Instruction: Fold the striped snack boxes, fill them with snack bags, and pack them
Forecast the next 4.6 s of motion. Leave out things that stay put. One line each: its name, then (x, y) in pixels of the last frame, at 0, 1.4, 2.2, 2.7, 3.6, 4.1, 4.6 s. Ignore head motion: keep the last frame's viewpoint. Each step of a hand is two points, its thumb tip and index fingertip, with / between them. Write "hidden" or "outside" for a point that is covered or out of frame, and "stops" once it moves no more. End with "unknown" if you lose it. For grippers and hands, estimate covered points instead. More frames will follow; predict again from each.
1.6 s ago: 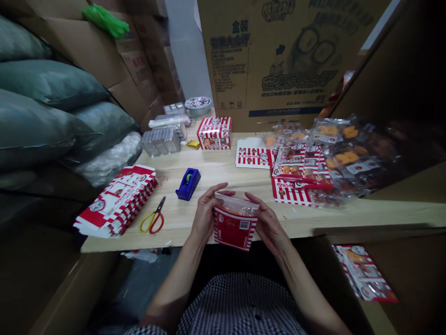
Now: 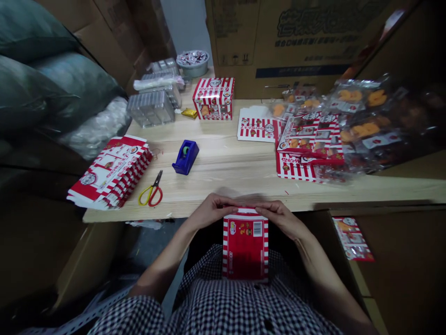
red striped snack box: (245, 245) (244, 247) (242, 249) (242, 251) (244, 217) (244, 221) (239, 206)
left hand: (238, 211)/(244, 206) (230, 215)/(238, 213) (226, 220)/(234, 214) (228, 223)/(236, 214) (182, 162)/(178, 165) (177, 159)/(178, 162) (180, 174)/(182, 175)
right hand: (257, 209)/(248, 206) (256, 218)/(247, 212) (247, 220)/(238, 211) (247, 222)/(239, 215) (260, 201)/(256, 193) (264, 205)/(260, 194) (260, 195)/(254, 186)

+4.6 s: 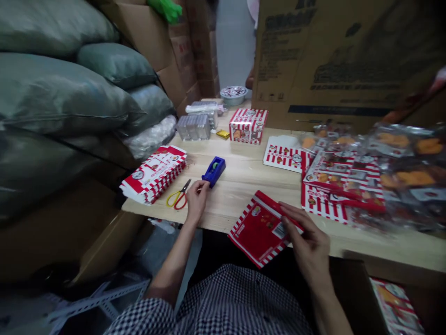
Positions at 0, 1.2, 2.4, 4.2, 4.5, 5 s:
red striped snack box: (263, 229) (242, 253) (286, 235) (406, 324) stops
red striped snack box: (339, 175) (339, 175) (339, 175) (339, 175) (340, 172) (312, 178)
left hand: (212, 186)/(213, 187) (242, 234)/(228, 218) (269, 244)/(286, 233) (288, 188)/(286, 180) (318, 176)/(311, 170) (292, 192)/(287, 180)
right hand: (287, 223)/(282, 213) (248, 244)/(238, 234) (315, 264)/(316, 236) outside (352, 177)/(355, 173) (328, 191)/(329, 185)

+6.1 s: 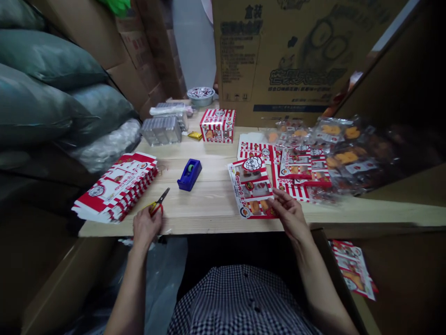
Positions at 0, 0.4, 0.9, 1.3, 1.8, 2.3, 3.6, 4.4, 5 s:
red striped snack box: (253, 189) (254, 190) (235, 211) (237, 210) (237, 214) (239, 215) (238, 213) (243, 221) (244, 216)
red and yellow scissors: (157, 206) (147, 219) (196, 247) (198, 243) (196, 250) (199, 261) (154, 202) (151, 197) (151, 197)
left hand: (159, 213)/(152, 207) (158, 220)/(152, 224) (206, 244)/(210, 250) (207, 233)/(216, 247) (210, 244)/(216, 259) (218, 259)/(214, 273) (162, 203)/(154, 208) (224, 224)/(228, 213) (192, 183)/(191, 170)
right hand: (270, 200)/(272, 189) (273, 202)/(275, 191) (242, 236)/(240, 214) (235, 225)/(227, 197) (239, 231)/(230, 202) (242, 234)/(234, 203) (240, 232)/(241, 196) (244, 241)/(233, 212) (245, 236)/(241, 204)

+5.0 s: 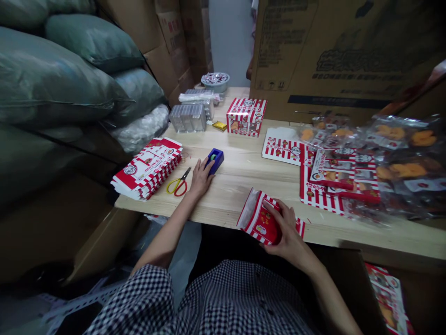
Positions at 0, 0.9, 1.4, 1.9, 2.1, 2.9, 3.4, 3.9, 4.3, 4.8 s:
red striped snack box: (270, 220) (265, 221) (265, 209) (277, 209) (277, 209) (265, 208) (261, 222) (264, 225) stops
blue tape dispenser: (213, 162) (208, 154) stops
clear snack bag: hidden (236, 206) (215, 191) (235, 207) (245, 193) (215, 194) (218, 196) (220, 200) (221, 203) (228, 209)
left hand: (213, 173)/(214, 160) (240, 212)/(238, 212) (193, 180)/(191, 182) (206, 178)/(210, 177) (195, 198)/(211, 188) (202, 183)/(202, 179) (210, 183)/(209, 182) (209, 187)/(207, 184) (209, 192)/(207, 190) (221, 202)/(220, 200)
right hand: (265, 238)/(265, 204) (258, 236)/(252, 206) (254, 221)/(250, 194) (254, 202)/(251, 192) (261, 201)/(262, 196) (259, 225)/(256, 193) (256, 236)/(250, 204) (261, 241)/(249, 211) (256, 241)/(250, 211) (253, 241)/(248, 211)

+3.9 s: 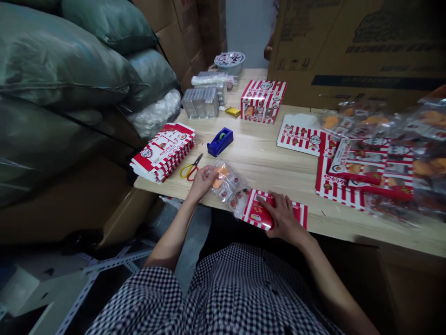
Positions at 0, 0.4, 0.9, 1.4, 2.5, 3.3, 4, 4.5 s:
red striped snack box: (275, 213) (273, 215) (271, 214) (269, 210) (268, 195) (277, 190) (266, 183) (264, 187)
clear snack bag: (230, 187) (231, 189) (238, 196) (233, 188) (244, 173) (271, 184) (264, 175) (261, 177)
left hand: (220, 174)/(218, 171) (219, 178)/(218, 176) (232, 189)/(230, 187) (221, 178)/(223, 172) (251, 191)/(255, 179) (254, 181)/(261, 170) (241, 169)/(249, 165) (247, 174)/(247, 172)
right hand: (269, 228)/(259, 199) (264, 228)/(260, 199) (262, 228)/(258, 199) (258, 224)/(259, 192) (249, 206)/(263, 179) (287, 188)/(287, 181) (282, 175)/(283, 176) (278, 177)/(279, 175)

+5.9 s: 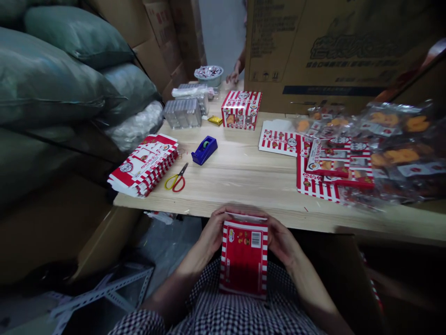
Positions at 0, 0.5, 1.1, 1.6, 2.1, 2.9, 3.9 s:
red striped snack box: (245, 256) (243, 252) (243, 256) (245, 258) (251, 243) (263, 199) (267, 199)
blue tape dispenser: (204, 150) (204, 150) (204, 150) (204, 150) (203, 148) (216, 161) (219, 162)
left hand: (236, 220)/(240, 211) (233, 215)/(241, 212) (237, 220)/(244, 218) (235, 230)/(241, 224) (205, 161)/(198, 153) (206, 160)/(203, 166) (270, 190)/(241, 166)
right hand: (264, 218)/(257, 215) (263, 219)/(254, 213) (256, 221)/(251, 219) (257, 232)/(250, 224) (263, 220)/(257, 214) (278, 199)/(272, 192) (274, 200)/(271, 199)

